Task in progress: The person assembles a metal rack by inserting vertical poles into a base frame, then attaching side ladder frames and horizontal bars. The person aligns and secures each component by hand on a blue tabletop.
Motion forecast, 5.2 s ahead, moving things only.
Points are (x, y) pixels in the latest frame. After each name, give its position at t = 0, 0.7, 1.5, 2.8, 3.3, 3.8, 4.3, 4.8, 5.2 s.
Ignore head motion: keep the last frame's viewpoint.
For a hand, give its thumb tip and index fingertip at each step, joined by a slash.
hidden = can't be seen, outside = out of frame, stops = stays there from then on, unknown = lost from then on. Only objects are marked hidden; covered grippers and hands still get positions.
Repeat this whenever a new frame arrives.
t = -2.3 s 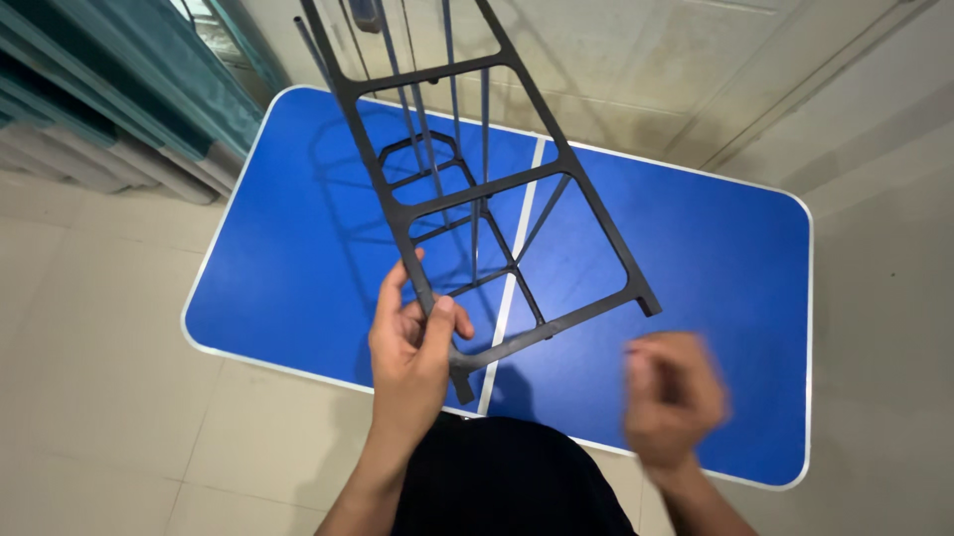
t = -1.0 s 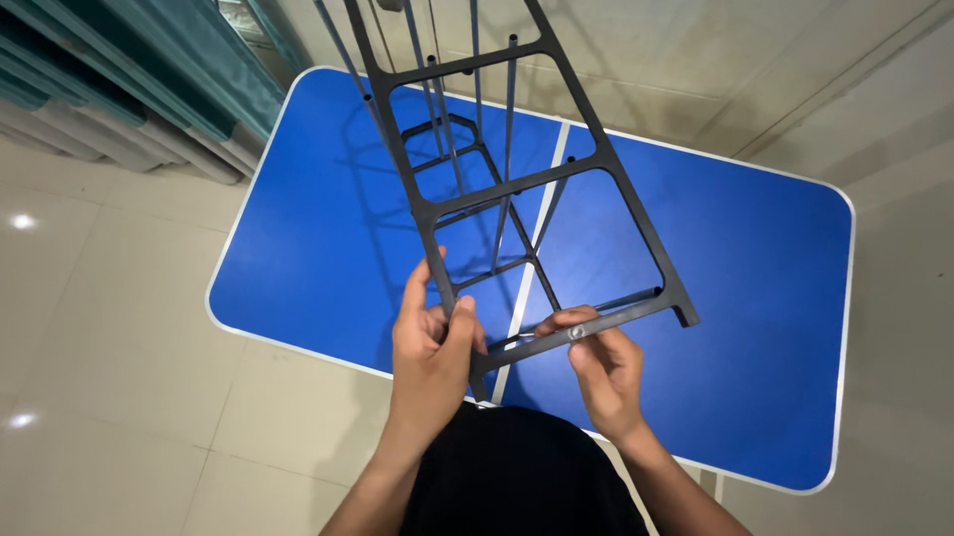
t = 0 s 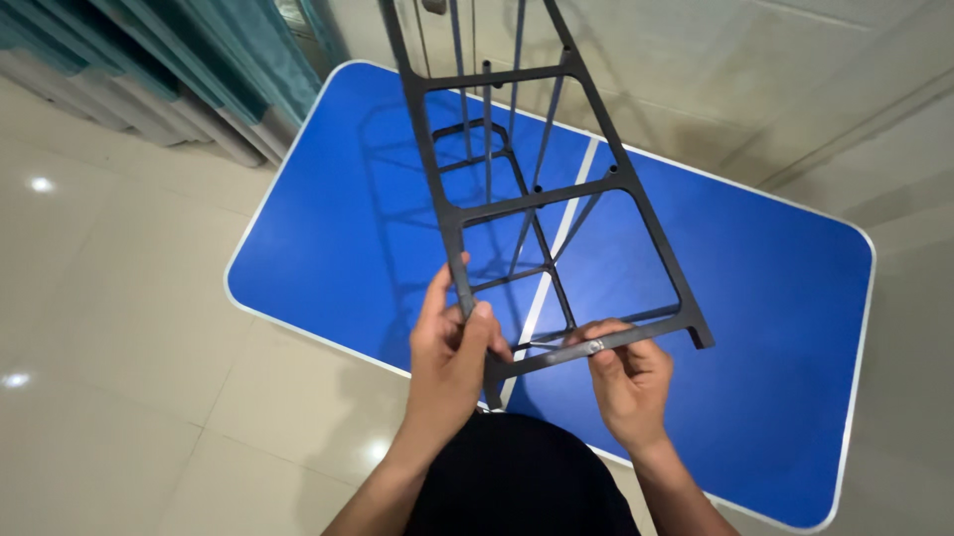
black ladder-shaped side frame: (516, 138) (521, 148) (529, 156) (546, 153) (546, 156) (550, 158) (573, 157) (549, 137) (512, 149)
left hand: (485, 306)/(468, 256) (496, 376)/(504, 369) (486, 381)/(501, 378) (695, 359)/(734, 313) (695, 365)/(734, 312) (695, 366)/(729, 325) (694, 372)/(726, 334) (640, 357)/(600, 356) (620, 344)/(590, 344)
right hand: (600, 351)/(587, 335) (605, 361)/(592, 342) (601, 359)/(593, 349) (662, 336)/(679, 314) (665, 339)/(681, 314) (663, 339)/(677, 312) (733, 350)/(704, 310) (702, 318)/(688, 281) (678, 302)/(676, 272)

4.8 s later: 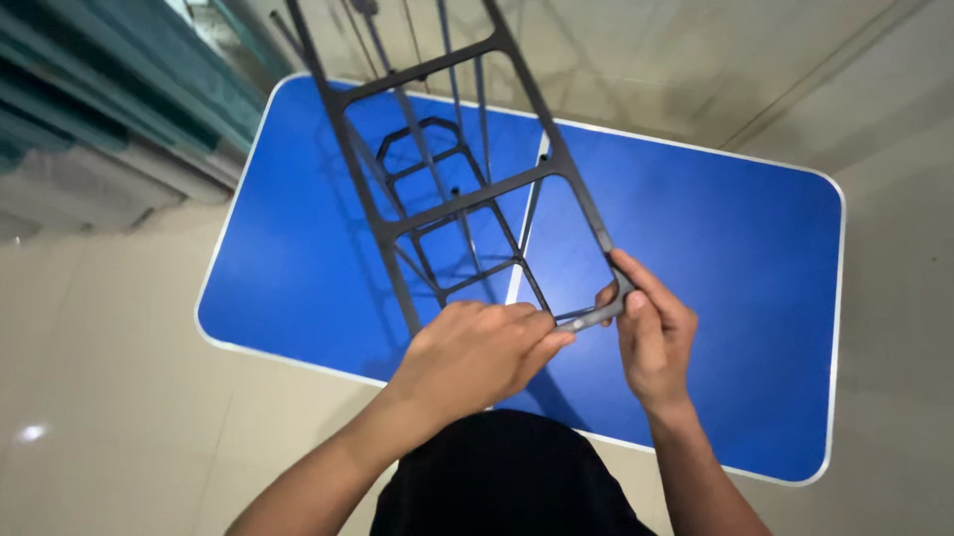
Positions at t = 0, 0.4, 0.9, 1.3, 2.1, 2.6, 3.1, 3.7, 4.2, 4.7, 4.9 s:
black ladder-shaped side frame: (447, 137) (410, 155) (410, 155) (419, 159) (417, 151) (425, 148) (424, 150) (441, 160) (452, 155) (427, 161) (415, 160)
left hand: (566, 345)/(531, 350) (546, 336)/(520, 339) (533, 353)/(513, 363) (532, 351)/(512, 357) (527, 359)/(503, 356) (529, 362)/(500, 355) (541, 359)/(518, 331) (551, 374)/(535, 378) (475, 367)/(482, 356) (389, 299)/(374, 290) (471, 272)/(463, 247)
right hand: (633, 294)/(616, 258) (603, 283)/(596, 253) (599, 259)/(585, 219) (600, 262)/(575, 238) (576, 236)/(585, 195) (581, 245)/(562, 225) (558, 250)/(597, 191) (577, 265)/(586, 226) (590, 261)/(583, 240) (579, 203)/(565, 176) (543, 202)/(533, 179)

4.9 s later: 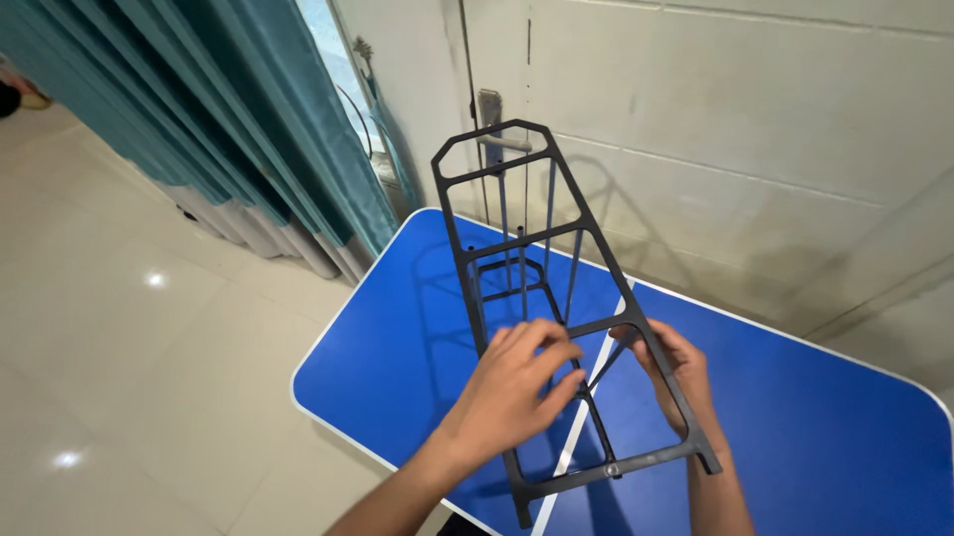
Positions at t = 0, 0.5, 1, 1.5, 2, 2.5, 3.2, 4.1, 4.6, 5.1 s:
left hand: (576, 383)/(574, 360) (633, 338)/(641, 313) (624, 334)/(637, 317) (618, 339)/(649, 325) (610, 347)/(641, 319) (615, 348)/(648, 316) (616, 341)/(647, 325) (621, 343)/(634, 332) (623, 351)/(639, 338) (624, 351)/(638, 338)
right hand: (634, 343)/(627, 323) (634, 336)/(628, 324) (615, 338)/(610, 334) (626, 334)/(614, 337) (627, 332)/(617, 341) (632, 331)/(624, 337) (633, 330)/(630, 341) (643, 332)/(642, 334) (640, 333)/(633, 337) (636, 329)/(632, 331)

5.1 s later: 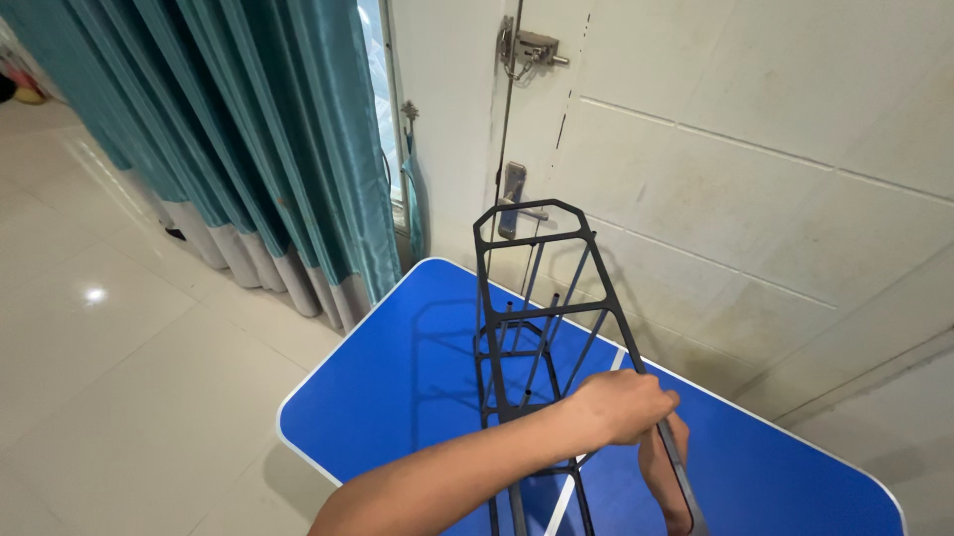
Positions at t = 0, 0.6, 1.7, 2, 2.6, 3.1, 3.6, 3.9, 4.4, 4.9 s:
left hand: (642, 424)/(655, 413) (639, 420)/(645, 416) (595, 420)/(631, 386) (578, 415)/(596, 405) (587, 425)/(586, 421) (591, 429)/(578, 419) (576, 429)/(582, 418) (571, 432)/(583, 420) (570, 435)/(585, 419) (569, 432)/(579, 425)
right hand: (644, 407)/(638, 409) (646, 410)/(638, 412) (647, 410)/(634, 417) (614, 426)/(615, 404) (630, 415)/(627, 401) (629, 414)/(623, 408) (635, 414)/(625, 408) (634, 415)/(631, 402) (642, 417)/(634, 415) (638, 419)/(630, 418)

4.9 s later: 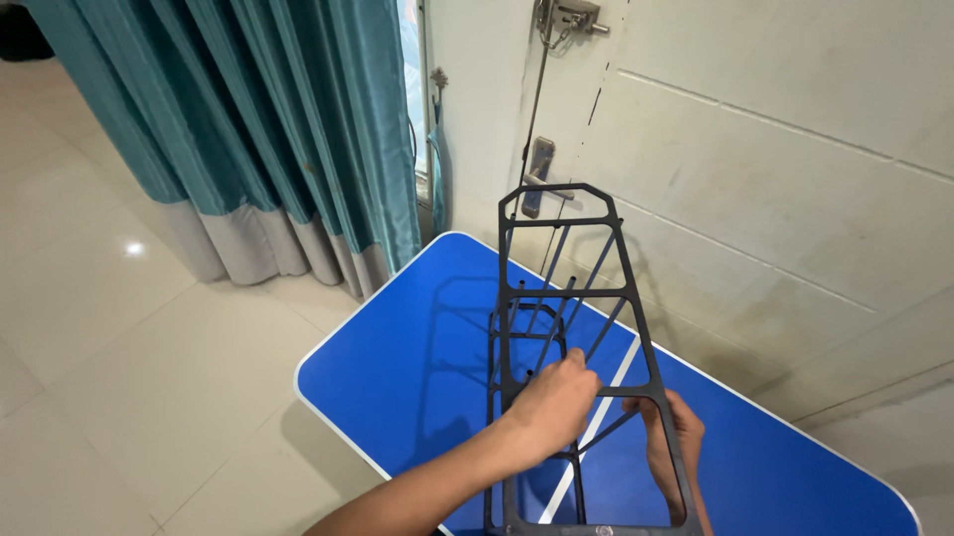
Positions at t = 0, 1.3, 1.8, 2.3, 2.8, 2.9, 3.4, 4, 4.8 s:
left hand: (572, 403)/(582, 397) (518, 364)/(512, 365) (520, 349)/(525, 369) (523, 336)/(527, 362) (510, 351)/(530, 365) (509, 352)/(527, 367) (509, 350)/(520, 363) (507, 350)/(516, 365) (490, 360)/(495, 363)
right hand: (642, 396)/(635, 394) (680, 398)/(666, 395) (664, 409)/(648, 411) (663, 418)/(647, 417) (667, 411)/(648, 411) (665, 410)/(648, 412) (665, 417)/(646, 419) (662, 419)/(644, 420) (635, 407)/(616, 409)

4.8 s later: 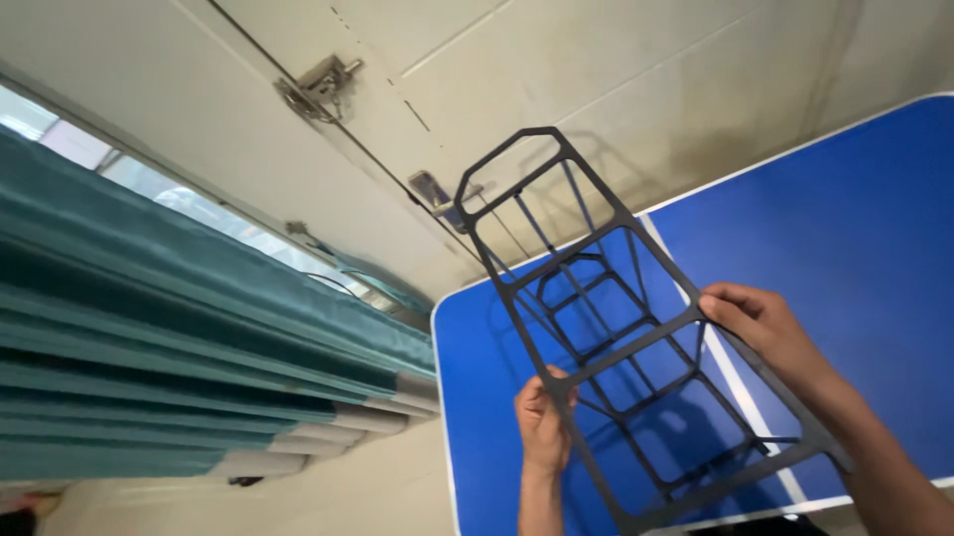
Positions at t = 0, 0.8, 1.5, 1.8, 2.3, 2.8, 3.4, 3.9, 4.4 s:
black ladder-shaped side frame: (593, 298) (632, 285) (633, 291) (634, 294) (634, 292) (638, 296) (631, 288) stops
left hand: (559, 391)/(565, 385) (597, 374)/(605, 373) (572, 382)/(585, 377) (593, 372)/(601, 379) (598, 371)/(603, 384) (591, 370)/(614, 384) (575, 361)/(599, 391) (570, 385)/(600, 389) (585, 388)/(607, 386)
right hand: (706, 306)/(693, 319) (759, 301)/(741, 305) (760, 308)/(744, 319) (760, 309)/(744, 318) (760, 307)/(745, 320) (767, 305)/(748, 315) (760, 309)/(743, 309) (768, 302)/(747, 303) (768, 301)/(745, 307)

